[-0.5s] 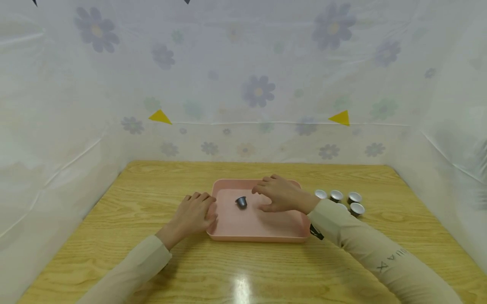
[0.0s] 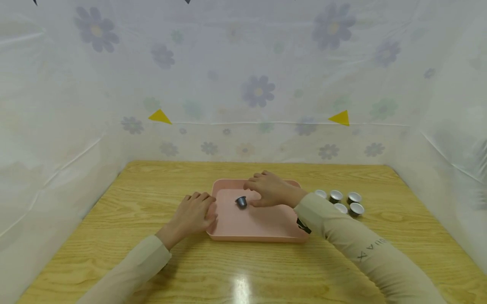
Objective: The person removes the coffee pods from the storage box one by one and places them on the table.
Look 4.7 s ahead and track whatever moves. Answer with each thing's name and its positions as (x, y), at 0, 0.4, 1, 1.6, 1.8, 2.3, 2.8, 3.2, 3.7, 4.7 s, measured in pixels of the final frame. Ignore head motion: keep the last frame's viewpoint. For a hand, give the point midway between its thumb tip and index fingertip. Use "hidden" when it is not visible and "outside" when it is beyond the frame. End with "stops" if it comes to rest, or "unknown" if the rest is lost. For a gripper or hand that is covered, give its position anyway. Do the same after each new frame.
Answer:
black coffee pod with silver lid: (241, 203) (241, 203) (241, 201) (240, 201) (240, 201) (240, 202) (240, 202) (240, 203) (241, 202) (249, 195)
right hand: (249, 197) (245, 197) (241, 202) (242, 204) (242, 205) (240, 204) (239, 204) (239, 205) (240, 203) (247, 196)

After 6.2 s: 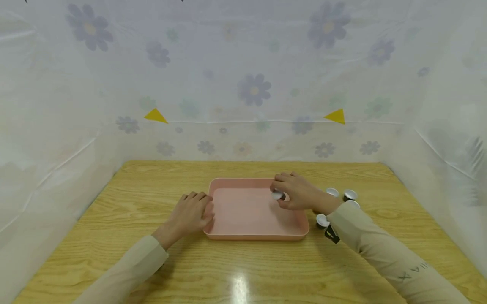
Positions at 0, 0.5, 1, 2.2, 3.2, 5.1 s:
black coffee pod with silver lid: (279, 195) (289, 197) (300, 196) (336, 207) (341, 218) hidden
right hand: (277, 197) (288, 199) (298, 198) (333, 208) (340, 219) unknown

